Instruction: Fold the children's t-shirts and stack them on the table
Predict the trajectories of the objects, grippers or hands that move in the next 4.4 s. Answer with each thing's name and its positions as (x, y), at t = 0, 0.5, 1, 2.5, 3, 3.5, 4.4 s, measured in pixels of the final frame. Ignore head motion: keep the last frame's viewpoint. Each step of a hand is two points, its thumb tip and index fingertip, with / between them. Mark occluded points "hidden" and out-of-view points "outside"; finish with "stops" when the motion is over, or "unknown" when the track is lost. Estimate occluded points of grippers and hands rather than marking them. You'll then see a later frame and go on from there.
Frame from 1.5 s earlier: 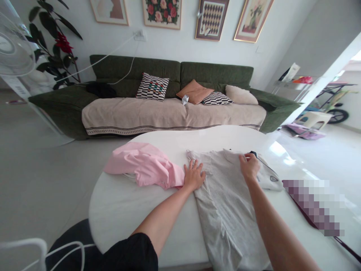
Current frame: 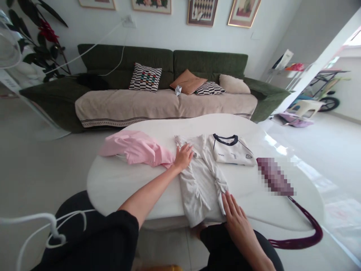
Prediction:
light grey t-shirt with blue print: (200, 179) (199, 176) (199, 182) (208, 165) (198, 181) (203, 192) (200, 225)
left hand: (193, 155)/(195, 149) (195, 223)/(209, 220) (179, 227)/(190, 220) (180, 148)/(183, 143) (185, 183)/(192, 176) (183, 192)/(184, 191) (177, 233)/(170, 206)
right hand: (232, 220)/(223, 198) (236, 228)/(223, 198) (244, 241)/(223, 212) (235, 163)/(238, 159) (215, 202)/(208, 196) (190, 226)/(187, 215) (218, 222)/(217, 213)

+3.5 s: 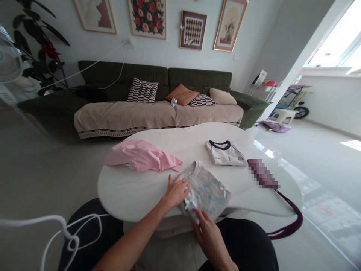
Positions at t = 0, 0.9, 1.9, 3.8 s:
light grey t-shirt with blue print: (205, 191) (206, 218) (227, 150) (233, 155)
pink t-shirt with colorful print: (144, 156) (144, 156) (144, 156) (174, 178)
left hand: (190, 190)/(190, 189) (190, 222)/(179, 203) (212, 160)/(211, 156) (102, 109)/(105, 105)
right hand: (199, 217)/(195, 209) (222, 210)/(219, 205) (220, 161)/(220, 154) (244, 103)/(242, 99)

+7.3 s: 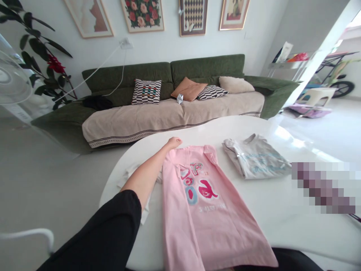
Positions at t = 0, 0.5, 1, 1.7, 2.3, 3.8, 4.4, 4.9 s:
pink t-shirt with colorful print: (206, 207) (206, 206) (201, 206) (199, 205) (191, 210) (189, 210) (191, 206) (192, 201)
left hand: (182, 141)/(181, 142) (166, 148)/(165, 149) (169, 147)/(166, 140) (184, 184)/(183, 171) stops

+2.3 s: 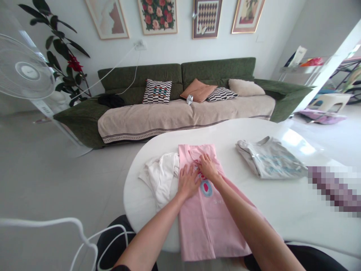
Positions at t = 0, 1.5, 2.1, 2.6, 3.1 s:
pink t-shirt with colorful print: (209, 203) (207, 203) (208, 200) (209, 196) (211, 200)
right hand: (201, 164)/(200, 159) (206, 157)/(204, 155) (203, 151)/(206, 147) (213, 143)/(214, 143) (213, 166)/(214, 159)

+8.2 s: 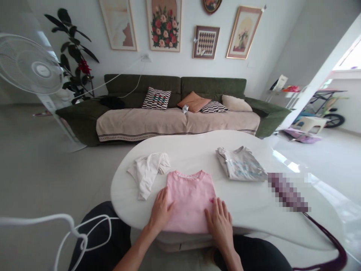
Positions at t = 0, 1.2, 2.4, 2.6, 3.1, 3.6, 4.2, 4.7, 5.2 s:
pink t-shirt with colorful print: (190, 200) (245, 163) (272, 185) stops
white t-shirt: (148, 172) (148, 172) (179, 186) (173, 188) (188, 163) (242, 228) (214, 173) (210, 183) (207, 166)
left hand: (173, 201)/(171, 188) (223, 159)/(212, 151) (159, 145)/(165, 145) (172, 145)/(176, 142) (128, 113)/(134, 109) (199, 222)/(206, 182) (177, 170)/(176, 157) (164, 155)/(179, 156) (155, 115)/(156, 117)
right hand: (210, 210)/(217, 199) (243, 159)/(248, 151) (205, 154)/(204, 151) (175, 183)/(178, 170) (332, 111)/(311, 97) (228, 95)/(224, 95) (243, 76)/(241, 91) (264, 91)/(264, 108) (300, 66)/(295, 74)

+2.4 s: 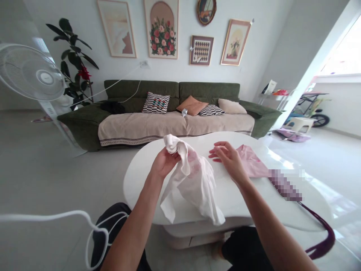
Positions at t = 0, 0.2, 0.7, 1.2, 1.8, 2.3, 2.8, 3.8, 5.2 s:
white t-shirt: (192, 181) (188, 181) (203, 157) (252, 197) (224, 165) (221, 173) (218, 160) (202, 151) (193, 175)
left hand: (175, 145)/(179, 145) (188, 144)/(189, 142) (153, 119)/(157, 116) (224, 193)/(223, 169) (191, 166)/(189, 155) (183, 153)/(191, 154) (173, 120)/(173, 122) (145, 96)/(149, 94) (177, 177)/(176, 169)
right hand: (214, 151)/(213, 149) (192, 176)/(192, 166) (304, 116)/(291, 107) (237, 106)/(233, 105) (246, 93)/(244, 102) (260, 103)/(260, 114) (283, 86)/(280, 90) (289, 106)/(281, 105) (220, 173)/(216, 168)

